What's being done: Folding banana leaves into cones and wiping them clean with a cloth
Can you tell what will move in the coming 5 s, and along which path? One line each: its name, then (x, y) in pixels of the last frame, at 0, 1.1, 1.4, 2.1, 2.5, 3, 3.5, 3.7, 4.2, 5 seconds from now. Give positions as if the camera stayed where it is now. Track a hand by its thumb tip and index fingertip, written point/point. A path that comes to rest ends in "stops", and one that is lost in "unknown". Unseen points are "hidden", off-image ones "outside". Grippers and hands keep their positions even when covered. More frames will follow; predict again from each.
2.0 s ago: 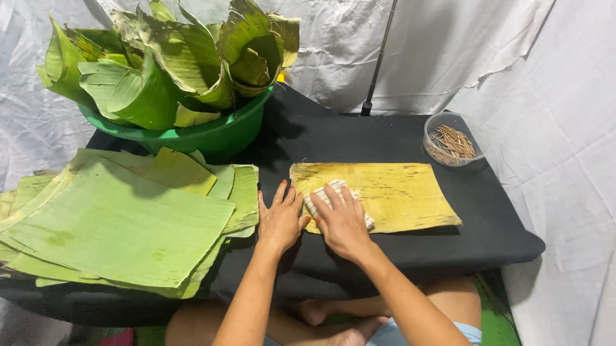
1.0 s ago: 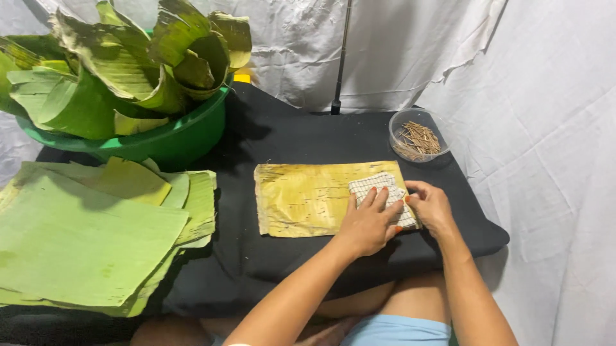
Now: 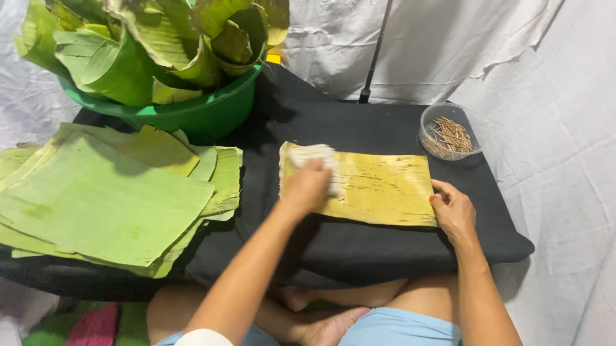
yellow banana leaf: (358, 186) (357, 186) (360, 187) (357, 185) (356, 184) (359, 185) (372, 175) (361, 178) (361, 188) (361, 185)
white checked cloth: (314, 168) (400, 185) (326, 160) (395, 193) (412, 187) (471, 193) (476, 209) (476, 209) (469, 188) (353, 163)
left hand: (323, 186)/(329, 179) (409, 212)/(417, 201) (346, 186)/(348, 177) (330, 188)/(338, 176) (309, 203)/(306, 181) (285, 205)/(293, 202) (292, 131)/(292, 136) (292, 149)/(292, 141) (325, 189)/(318, 167) (295, 192)/(296, 182)
right hand: (435, 198)/(431, 181) (431, 199)/(429, 183) (433, 200)/(431, 183) (433, 196)/(437, 174) (391, 206)/(386, 187) (446, 238)/(424, 200) (470, 153)/(471, 150) (438, 155)/(444, 152) (468, 186)/(464, 164) (357, 181)/(343, 165)

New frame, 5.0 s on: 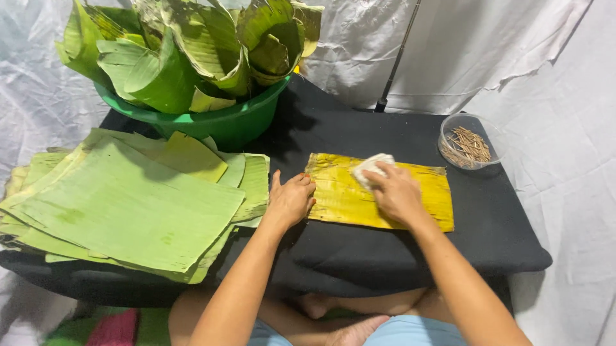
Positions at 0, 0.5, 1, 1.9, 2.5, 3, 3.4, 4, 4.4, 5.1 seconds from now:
white checked cloth: (376, 173) (352, 205) (390, 172) (391, 191) (394, 186) (350, 166) (386, 180) (351, 202) (397, 194) (397, 180)
left hand: (314, 200)/(314, 191) (314, 200)/(316, 188) (314, 200)/(316, 188) (315, 202)/(316, 189) (423, 209)/(415, 187) (356, 183)/(367, 175) (391, 199)/(396, 196) (350, 220)/(360, 218) (390, 212)/(405, 210) (387, 198)/(398, 194)
right hand: (377, 190)/(362, 174) (362, 221)/(345, 218) (399, 193)/(380, 180) (449, 182)/(453, 168) (449, 198)/(453, 177) stops

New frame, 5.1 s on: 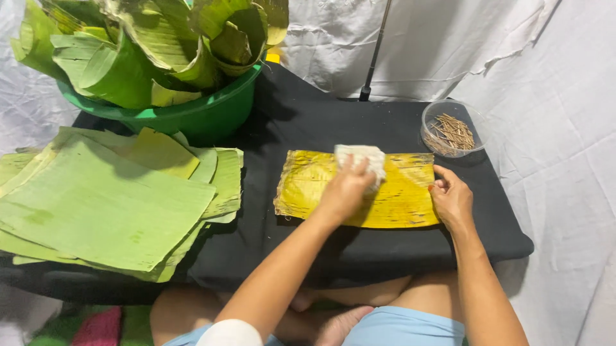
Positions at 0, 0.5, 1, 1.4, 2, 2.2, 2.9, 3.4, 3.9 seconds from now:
yellow banana leaf: (358, 189) (364, 189) (366, 186) (360, 188) (379, 168) (365, 186) (360, 186) (364, 187) (376, 179)
white checked cloth: (360, 166) (371, 177) (464, 176) (482, 191) stops
left hand: (362, 186)/(373, 182) (295, 187)/(298, 164) (289, 176)/(300, 155) (292, 167)/(296, 157) (283, 161)/(294, 156) (280, 170)/(292, 175) (350, 193)/(343, 170) (339, 187)/(325, 165) (327, 169)/(316, 145)
right hand: (433, 187)/(435, 166) (385, 173)/(389, 160) (451, 190)/(449, 175) (429, 183)/(442, 155) (461, 181)/(467, 170) (464, 193)/(447, 191) (381, 197)/(386, 171) (402, 166)/(397, 151) (429, 162)/(424, 160)

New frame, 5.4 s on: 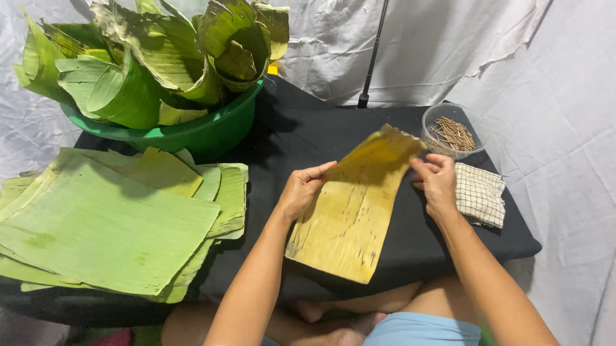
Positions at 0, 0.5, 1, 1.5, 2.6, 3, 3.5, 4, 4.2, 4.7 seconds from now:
yellow banana leaf: (352, 207) (351, 202) (357, 209) (358, 196) (370, 208) (375, 213) (375, 208) (373, 182) (374, 180) (358, 150)
left hand: (327, 180)/(336, 160) (317, 185)/(340, 169) (326, 179)/(330, 169) (322, 172)/(324, 161) (328, 187)/(333, 176) (345, 203)/(352, 186) (346, 210)/(357, 189) (348, 203)/(352, 176) (355, 212)/(357, 172) (367, 199)/(356, 172)
right hand: (412, 158)/(428, 156) (380, 183)/(377, 174) (393, 184)/(390, 176) (405, 176)/(403, 162) (392, 203)/(383, 174) (406, 188)/(382, 184) (411, 189)/(384, 182) (401, 151)/(418, 123) (390, 168)/(389, 151) (381, 172)/(377, 160)

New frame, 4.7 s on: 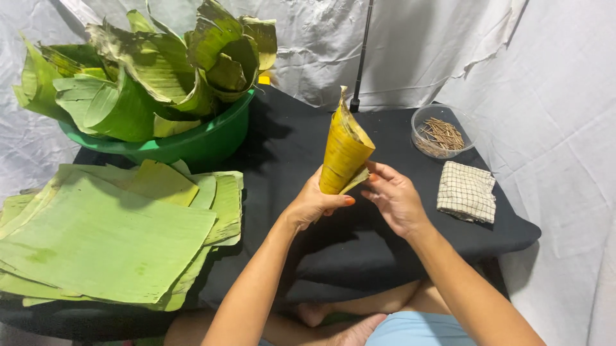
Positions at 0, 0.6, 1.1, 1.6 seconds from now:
yellow banana leaf: (345, 154) (379, 160) (368, 164) (343, 152)
left hand: (355, 201)/(344, 175) (377, 205)/(369, 177) (362, 179)/(355, 169) (342, 167)/(355, 144)
right hand: (368, 175)/(364, 163) (368, 171)/(378, 149) (362, 186)/(368, 157) (395, 175)/(393, 167)

